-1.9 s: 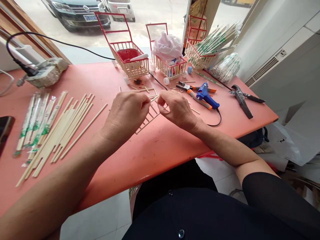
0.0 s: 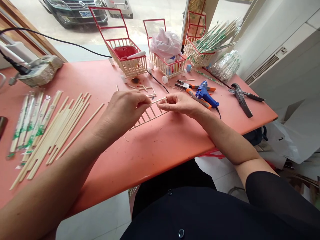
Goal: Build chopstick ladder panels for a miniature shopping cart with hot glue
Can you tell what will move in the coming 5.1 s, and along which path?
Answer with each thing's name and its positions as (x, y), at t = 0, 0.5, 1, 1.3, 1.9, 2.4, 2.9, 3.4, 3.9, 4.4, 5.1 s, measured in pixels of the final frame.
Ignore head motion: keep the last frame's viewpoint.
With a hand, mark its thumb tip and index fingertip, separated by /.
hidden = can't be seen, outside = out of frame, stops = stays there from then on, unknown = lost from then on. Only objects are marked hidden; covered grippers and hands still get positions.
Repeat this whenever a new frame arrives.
chopstick ladder panel: (146, 112) (147, 112) (147, 112) (147, 112) (147, 112) (146, 111) (144, 109) (145, 110) (144, 110) (144, 110) (139, 102)
left hand: (147, 103)/(151, 108) (149, 101)/(153, 107) (150, 101)/(153, 107) (150, 102)/(154, 109) (149, 102)/(154, 108) (148, 99)/(152, 107) (147, 97)/(151, 104) (147, 99)/(155, 101) (149, 100)/(157, 101) (149, 98)/(157, 102) (139, 86)/(145, 87)
right hand: (155, 111)/(162, 108) (154, 113)/(164, 110) (153, 115)/(166, 111) (153, 115)/(165, 111) (152, 112)/(163, 109) (153, 113)/(162, 110) (155, 108)/(161, 105) (152, 110)/(160, 107) (152, 110)/(161, 108) (152, 110)/(160, 108) (159, 92)/(162, 95)

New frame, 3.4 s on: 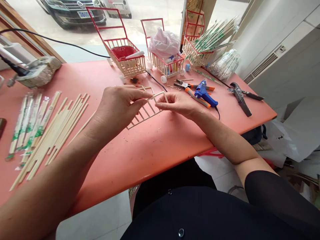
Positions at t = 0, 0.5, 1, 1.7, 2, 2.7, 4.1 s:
chopstick ladder panel: (143, 110) (143, 110) (142, 110) (137, 102) (134, 96) (135, 101) (124, 98)
blue hot glue gun: (204, 93) (204, 93) (204, 93) (204, 93) (204, 93) (204, 93) (211, 63)
left hand: (146, 99)/(154, 101) (147, 100)/(156, 101) (147, 98)/(155, 101) (137, 86)/(143, 87) (136, 76)/(138, 83) (135, 87)/(140, 94) (120, 83)/(128, 90)
right hand: (151, 110)/(159, 107) (151, 110)/(159, 108) (150, 110)/(158, 108) (157, 92)/(161, 95) (158, 96)/(161, 93) (159, 92)/(163, 93) (203, 77)/(198, 79)

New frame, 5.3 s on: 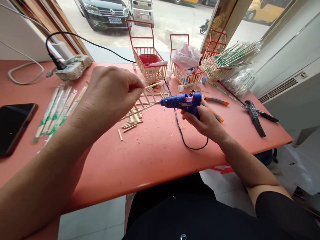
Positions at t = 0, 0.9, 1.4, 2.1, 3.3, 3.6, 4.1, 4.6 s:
blue hot glue gun: (186, 102) (187, 101) (188, 101) (189, 101) (196, 106) (194, 107) stops
right hand: (181, 112)/(185, 116) (181, 113)/(186, 116) (182, 111)/(188, 115) (182, 111)/(186, 116) (197, 117)/(189, 120) (194, 118)/(188, 121) stops

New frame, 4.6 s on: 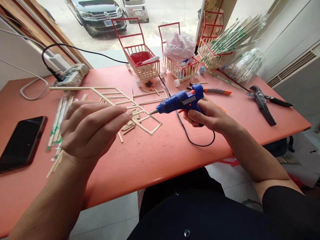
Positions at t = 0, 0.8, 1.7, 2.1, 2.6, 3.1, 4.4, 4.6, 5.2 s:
chopstick ladder panel: (126, 105) (127, 107) (131, 108) (130, 108) (131, 109) (132, 109) (113, 102) (119, 104) (142, 120)
blue hot glue gun: (185, 101) (189, 98) (185, 107) (185, 106) (185, 105) (185, 105) (221, 89) (220, 94) (217, 100)
left hand: (123, 114)/(130, 113) (126, 117)/(133, 116) (130, 118)/(139, 119) (131, 118)/(139, 116) (131, 118)/(142, 119) (132, 118)/(141, 118) (119, 107)/(121, 103) (117, 100)/(118, 100) (142, 115)/(142, 112)
right hand: (187, 113)/(182, 115) (194, 112)/(186, 116) (189, 121)/(187, 123) (188, 121)/(185, 123) (188, 119)/(184, 121) (188, 120)/(184, 121) (217, 93)/(218, 90) (219, 100)/(220, 98) (173, 94)/(175, 93)

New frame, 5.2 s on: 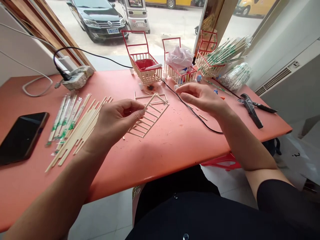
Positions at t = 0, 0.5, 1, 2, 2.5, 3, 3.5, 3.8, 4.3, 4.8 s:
chopstick ladder panel: (145, 118) (149, 128) (150, 130) (150, 129) (150, 129) (150, 129) (146, 127) (147, 124) (151, 102) (143, 102)
left hand: (146, 113)/(145, 111) (154, 121)/(153, 123) (155, 121)/(156, 122) (155, 121)/(155, 123) (155, 121)/(154, 124) (154, 121)/(154, 124) (151, 119)/(151, 121) (151, 116)/(152, 119) (153, 112)/(153, 111) (162, 111)/(157, 113)
right hand: (175, 95)/(175, 96) (157, 124)/(165, 123) (156, 125)/(169, 124) (156, 124)/(165, 124) (156, 125)/(164, 123) (155, 125)/(162, 124) (155, 118)/(167, 120) (159, 116)/(166, 118) (165, 101)/(173, 107) (168, 99)/(171, 107)

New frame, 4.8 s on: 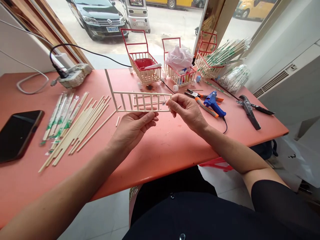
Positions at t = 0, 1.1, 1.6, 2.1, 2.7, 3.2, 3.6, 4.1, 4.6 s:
chopstick ladder panel: (142, 102) (145, 107) (146, 107) (146, 107) (145, 107) (149, 101) (158, 110) (163, 118) (164, 117)
left hand: (161, 111)/(155, 113) (166, 116)/(157, 111) (162, 114)/(154, 116) (161, 114)/(155, 116) (162, 114)/(152, 116) (158, 116)/(151, 111) (147, 115)/(144, 109) (137, 117)/(139, 119) (124, 105)/(118, 115)
right hand: (167, 99)/(170, 107) (160, 107)/(162, 110) (159, 108)/(165, 111) (157, 108)/(166, 112) (161, 103)/(164, 106) (164, 99)/(171, 103) (171, 107)/(176, 110) (177, 112)/(175, 110) (178, 110)/(177, 108)

